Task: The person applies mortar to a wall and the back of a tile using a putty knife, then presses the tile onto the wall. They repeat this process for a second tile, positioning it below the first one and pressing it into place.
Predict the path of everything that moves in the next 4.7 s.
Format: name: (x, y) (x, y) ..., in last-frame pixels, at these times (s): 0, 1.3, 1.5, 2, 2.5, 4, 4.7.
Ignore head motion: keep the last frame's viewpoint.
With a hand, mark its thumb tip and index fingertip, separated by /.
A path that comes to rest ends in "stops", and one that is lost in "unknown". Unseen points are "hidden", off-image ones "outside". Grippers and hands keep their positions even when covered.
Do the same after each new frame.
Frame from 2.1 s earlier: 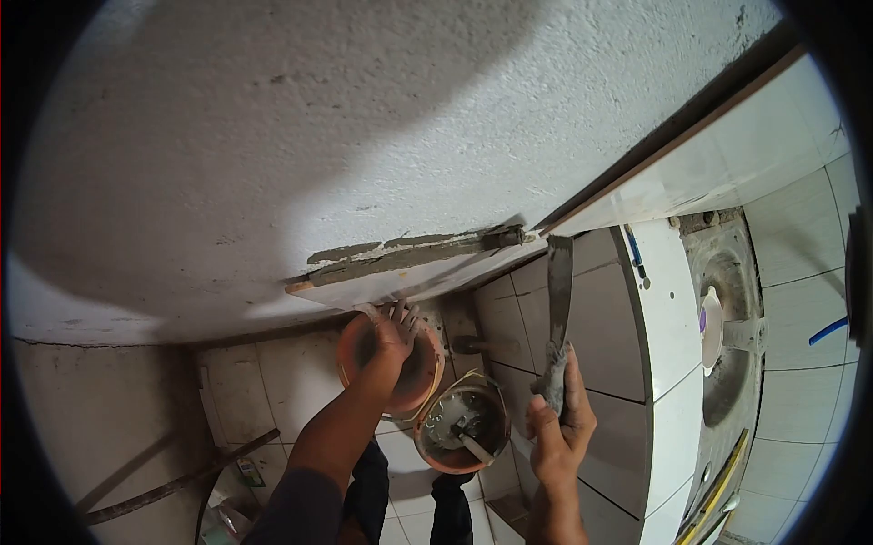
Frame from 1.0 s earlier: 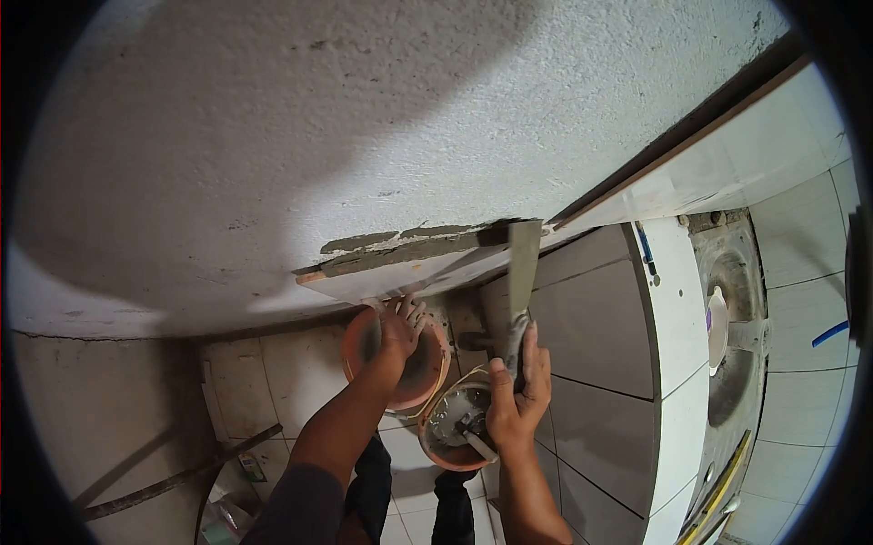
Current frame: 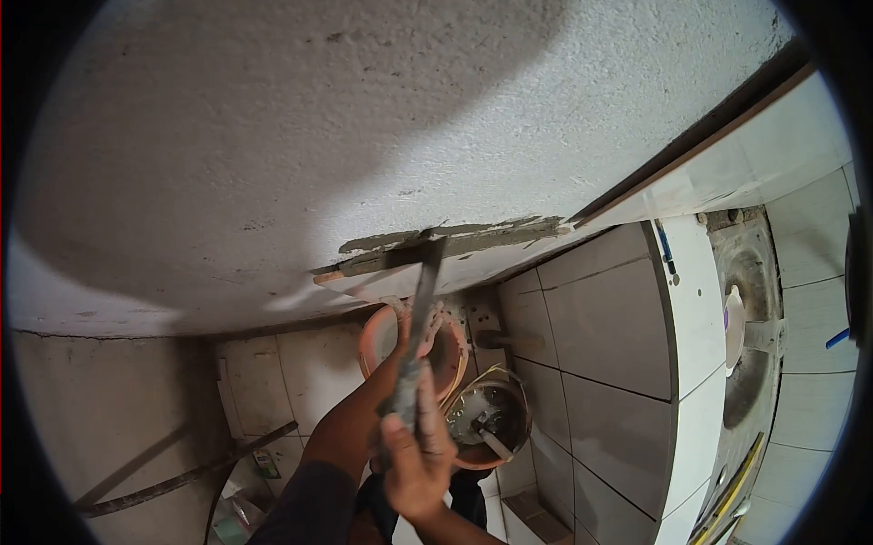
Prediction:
metal putty knife with mortar-covered handle: (415, 341) (553, 366) (512, 429) (494, 448) (488, 448) stops
right hand: (394, 422)/(427, 368) (548, 408)/(562, 375) (513, 445)/(521, 426) (486, 460)/(489, 454) (478, 460)/(480, 459) (483, 461)/(485, 457) (484, 466)/(489, 464)

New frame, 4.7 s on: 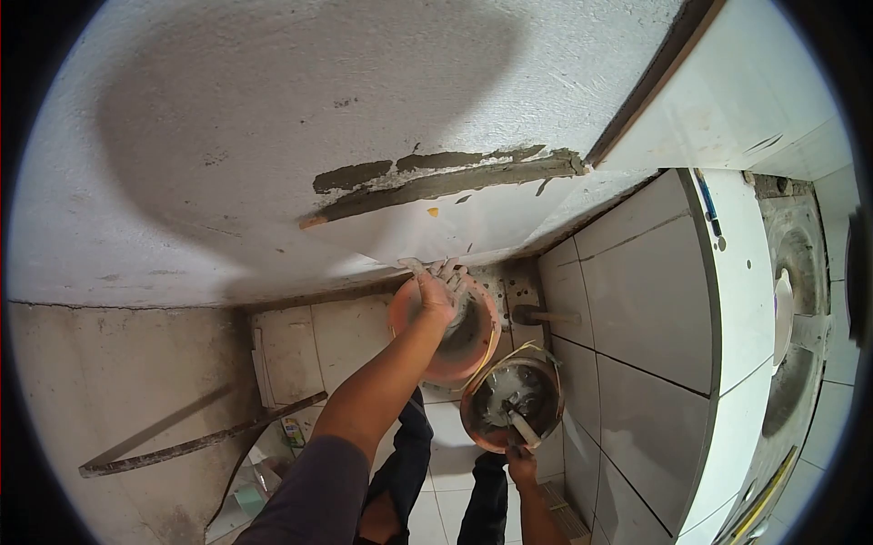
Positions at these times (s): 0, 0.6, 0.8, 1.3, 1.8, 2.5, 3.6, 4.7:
metal putty knife with mortar-covered handle: (511, 431) (508, 435) (502, 434) (489, 426) (487, 422) (479, 416) hidden (485, 429)
orange bucket of dry cement: (445, 327) (445, 327) (445, 327) (445, 327) (445, 327) (445, 327) (397, 331) (359, 325)
right hand: (506, 450)/(511, 449) (503, 442)/(506, 435) (494, 443)/(500, 436) (483, 439)/(484, 440) (486, 427)/(495, 425) (469, 419)/(476, 416) (435, 333)/(438, 331) outside

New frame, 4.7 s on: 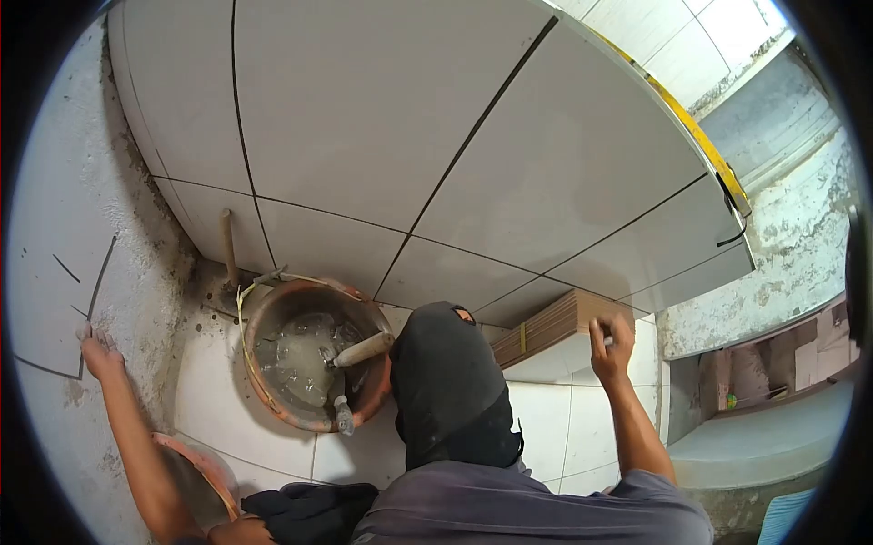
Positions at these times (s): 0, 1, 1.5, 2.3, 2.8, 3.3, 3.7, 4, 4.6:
white ceramic tile with ribbed terracotta back: hidden hidden hidden (328, 309) (121, 354) (136, 342) (137, 338) (132, 335) (131, 327)
left hand: (85, 333)/(86, 323) (81, 330)/(89, 322) (81, 328)/(91, 321) (81, 332)/(89, 324) (82, 331)/(98, 321) (72, 333)/(90, 329) (71, 334)/(88, 328) (96, 338)/(93, 330) (102, 341)/(92, 335)
right hand: (593, 324)/(597, 322) (596, 360)/(609, 345) (612, 378)/(616, 349) unknown

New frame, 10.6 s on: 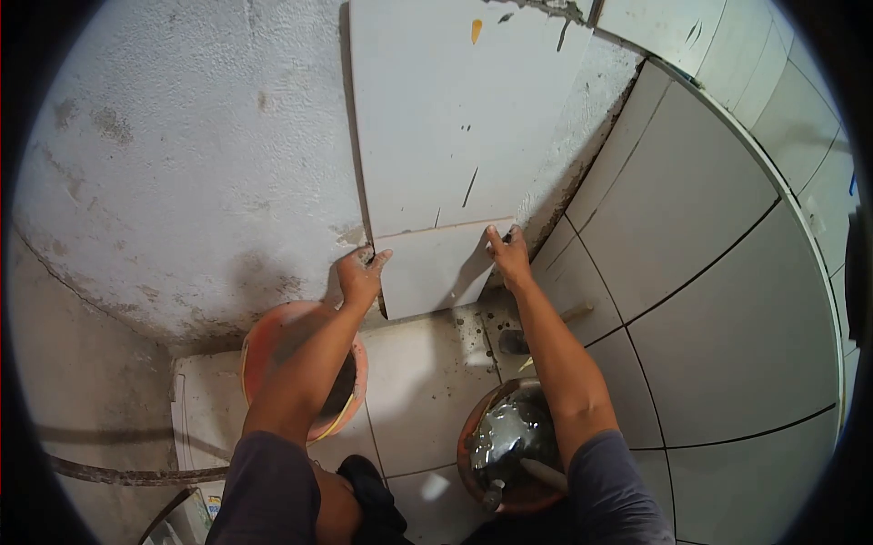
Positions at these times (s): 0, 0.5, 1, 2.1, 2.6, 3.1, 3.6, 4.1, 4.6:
white ceramic tile with ribbed terracotta back: (436, 268) (434, 273) (436, 276) (439, 277) (439, 276) (443, 276) (446, 275) (450, 277) (453, 278)
right hand: (489, 233)/(497, 237) (490, 236)/(499, 237) (499, 238)/(516, 233) (498, 206)/(503, 224) (503, 200)/(504, 226) (501, 204)/(505, 228) (493, 231)/(502, 236) (496, 233)/(508, 238) (498, 235)/(511, 242)

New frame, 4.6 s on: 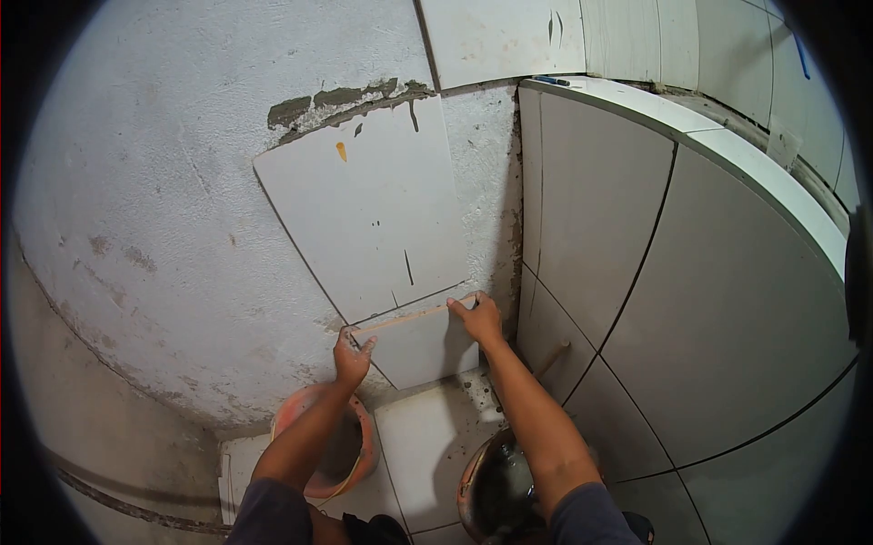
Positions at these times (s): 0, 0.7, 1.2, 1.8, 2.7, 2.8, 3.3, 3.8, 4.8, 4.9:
metal putty knife with mortar-covered handle: (491, 534) (491, 534) (491, 534) (494, 533) (499, 533) (493, 533) (564, 497) (593, 500) (356, 441) (356, 441)
white ceramic tile with ribbed terracotta back: (423, 346) (415, 357) (421, 373) (428, 404) (324, 506) (332, 519) outside outside outside outside
left hand: (374, 338)/(359, 332) (378, 363)/(369, 359) (386, 401)/(382, 389) (378, 498)/(370, 471) outside/(264, 544) outside outside outside outside outside
right hand: (449, 301)/(470, 303) (471, 317)/(475, 336) (453, 357)/(451, 362) (467, 468)/(471, 462) (502, 540)/(512, 531) (488, 527)/(506, 523) (571, 488)/(563, 495) (590, 499)/(600, 492) (355, 423)/(362, 417) (398, 442)/(405, 440)

